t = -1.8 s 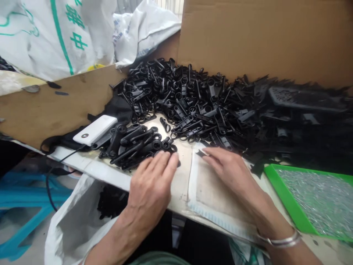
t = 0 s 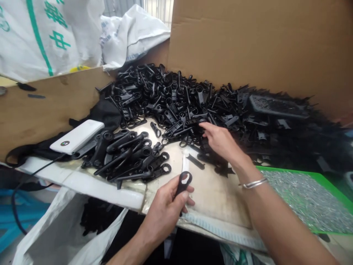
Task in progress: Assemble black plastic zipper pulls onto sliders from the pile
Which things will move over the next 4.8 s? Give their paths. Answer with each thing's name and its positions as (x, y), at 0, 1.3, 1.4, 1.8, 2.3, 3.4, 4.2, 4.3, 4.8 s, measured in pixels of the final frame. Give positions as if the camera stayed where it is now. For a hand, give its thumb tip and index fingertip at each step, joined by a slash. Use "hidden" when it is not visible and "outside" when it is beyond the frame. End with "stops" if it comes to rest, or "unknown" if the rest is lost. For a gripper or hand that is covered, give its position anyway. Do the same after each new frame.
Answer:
black plastic ring-ended pull: (181, 188) (181, 185) (180, 186) (178, 187) (183, 191) (187, 195) hidden hidden hidden
small black round insert: hidden hidden hidden (207, 146) (206, 185) (191, 188) hidden hidden hidden
left hand: (190, 190)/(192, 178) (189, 185)/(186, 172) (188, 185)/(185, 171) (186, 183)/(184, 171) (192, 190)/(191, 175) (193, 199)/(196, 178) (148, 173)/(153, 153) (139, 168)/(146, 148) (175, 171)/(182, 161)
right hand: (204, 133)/(195, 126) (199, 137)/(194, 134) (196, 138)/(191, 135) (210, 152)/(204, 143) (207, 190)/(206, 190) (197, 194)/(190, 183) (204, 150)/(200, 146) (202, 150)/(199, 147) (254, 177)/(248, 167)

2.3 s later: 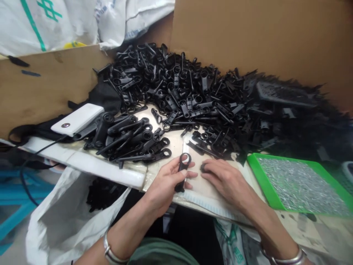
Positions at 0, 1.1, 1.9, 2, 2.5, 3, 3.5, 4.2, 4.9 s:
small black round insert: (205, 169) (190, 169) hidden hidden hidden hidden hidden hidden hidden
small black round insert: hidden hidden hidden hidden (246, 159) (236, 187) (238, 181) (200, 168) (201, 174)
black plastic ring-ended pull: hidden hidden hidden hidden hidden hidden (197, 172) (194, 187) (197, 180)
left hand: (191, 170)/(191, 158) (192, 179)/(195, 161) (149, 153)/(154, 134) (140, 149)/(147, 130) (176, 153)/(182, 144) (215, 147)/(216, 154) (208, 162)/(205, 155) (207, 180)/(217, 168) (201, 188)/(209, 176)
right hand: (206, 173)/(204, 173) (196, 174)/(190, 164) (205, 136)/(201, 133) (203, 137)/(200, 134) (253, 160)/(248, 152) (240, 188)/(229, 180) (237, 184)/(234, 174) (206, 175)/(205, 163) (206, 183)/(201, 172)

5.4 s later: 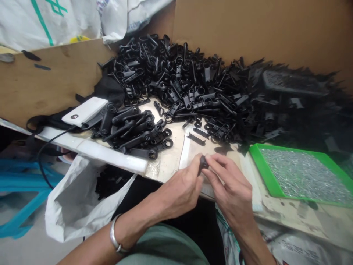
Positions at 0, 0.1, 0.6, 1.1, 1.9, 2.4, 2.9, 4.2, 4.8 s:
small black round insert: (204, 162) (203, 167) (204, 174) hidden hidden hidden hidden hidden hidden
black plastic ring-ended pull: (200, 169) (199, 172) (200, 177) hidden hidden hidden hidden hidden hidden
black plastic ring-ended pull: hidden hidden hidden hidden hidden (257, 123) (194, 157) (189, 176) (183, 166)
left hand: (204, 179)/(207, 156) (206, 179)/(207, 160) (201, 179)/(209, 166) (153, 141)/(162, 127) (150, 131)/(156, 120) (147, 136)/(154, 125) (205, 163)/(208, 149) (197, 161)/(204, 165) (200, 172)/(194, 148)
right hand: (208, 170)/(204, 159) (210, 173)/(204, 162) (207, 175)/(197, 173) (235, 147)/(230, 141) (229, 127)/(226, 118) (276, 117)/(262, 114) (208, 152)/(203, 147) (218, 170)/(214, 162) (220, 170)/(219, 160)

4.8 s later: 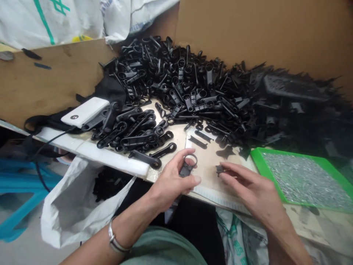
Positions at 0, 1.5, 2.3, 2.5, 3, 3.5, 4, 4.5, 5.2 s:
black plastic ring-ended pull: (186, 169) (203, 180) hidden hidden hidden hidden hidden hidden hidden
small black round insert: (220, 170) (209, 176) hidden hidden hidden hidden hidden hidden hidden
black plastic ring-ended pull: hidden hidden hidden (242, 134) (202, 171) (190, 163) (188, 159) (192, 172) (191, 175)
small black round insert: hidden hidden hidden hidden hidden hidden (220, 159) (217, 168) (197, 163)
left hand: (203, 177)/(196, 152) (208, 181)/(210, 164) (157, 139)/(162, 119) (157, 138)/(158, 117) (199, 159)/(202, 153) (197, 153)/(196, 147) (203, 167)/(194, 145) (200, 165)/(206, 159) (205, 175)/(213, 158)
right hand: (223, 174)/(222, 164) (210, 180)/(202, 179) (239, 138)/(231, 131) (244, 134)/(241, 128) (203, 169)/(198, 159) (219, 135)/(214, 134) (222, 149)/(221, 159) (219, 170)/(212, 165) (204, 169)/(200, 160)

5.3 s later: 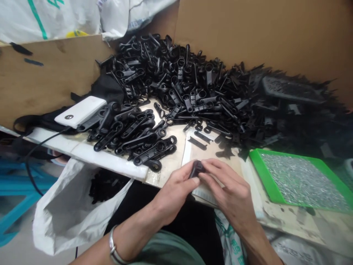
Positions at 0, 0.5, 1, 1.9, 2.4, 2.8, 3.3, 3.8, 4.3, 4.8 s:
black plastic ring-ended pull: (192, 178) (193, 176) (194, 165) hidden hidden hidden hidden hidden hidden hidden
small black round insert: hidden hidden hidden (228, 171) (227, 172) (227, 176) (240, 175) (236, 156) (211, 152) (224, 160)
black plastic ring-ended pull: hidden hidden hidden hidden hidden hidden (223, 134) (206, 157) (206, 166) (219, 165)
left hand: (205, 179)/(213, 161) (206, 177)/(214, 163) (191, 171)/(197, 150) (184, 147)/(185, 138) (220, 131)/(218, 127) (226, 134)/(223, 129) (226, 131)/(232, 128) (220, 161)/(219, 145) (218, 177)/(224, 148) (212, 180)/(223, 151)
right hand: (206, 173)/(200, 164) (211, 177)/(205, 166) (197, 161)/(198, 178) (230, 166)/(228, 172) (236, 171)/(220, 168) (229, 181)/(222, 176) (244, 180)/(234, 170) (238, 162)/(240, 149) (216, 158)/(213, 147) (226, 167)/(229, 154)

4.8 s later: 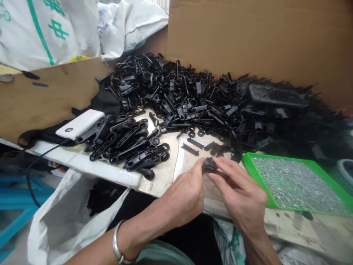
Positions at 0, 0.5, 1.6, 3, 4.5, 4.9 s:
small black round insert: (210, 165) (212, 172) (195, 169) hidden hidden hidden
black plastic ring-ended pull: (205, 170) (209, 176) (192, 171) (168, 164) stops
small black round insert: hidden hidden hidden (215, 180) (220, 177) (203, 177)
black plastic ring-ended pull: hidden hidden hidden (191, 132) (200, 188) (200, 192)
left hand: (199, 185)/(209, 157) (201, 194)/(210, 163) (187, 176)/(196, 160) (183, 129)/(188, 129) (219, 191)/(209, 178) (214, 200)/(211, 187)
right hand: (212, 172)/(212, 160) (212, 177)/(212, 165) (196, 169)/(189, 165) (221, 183)/(212, 176) (218, 183)/(223, 169) (208, 183)/(205, 174)

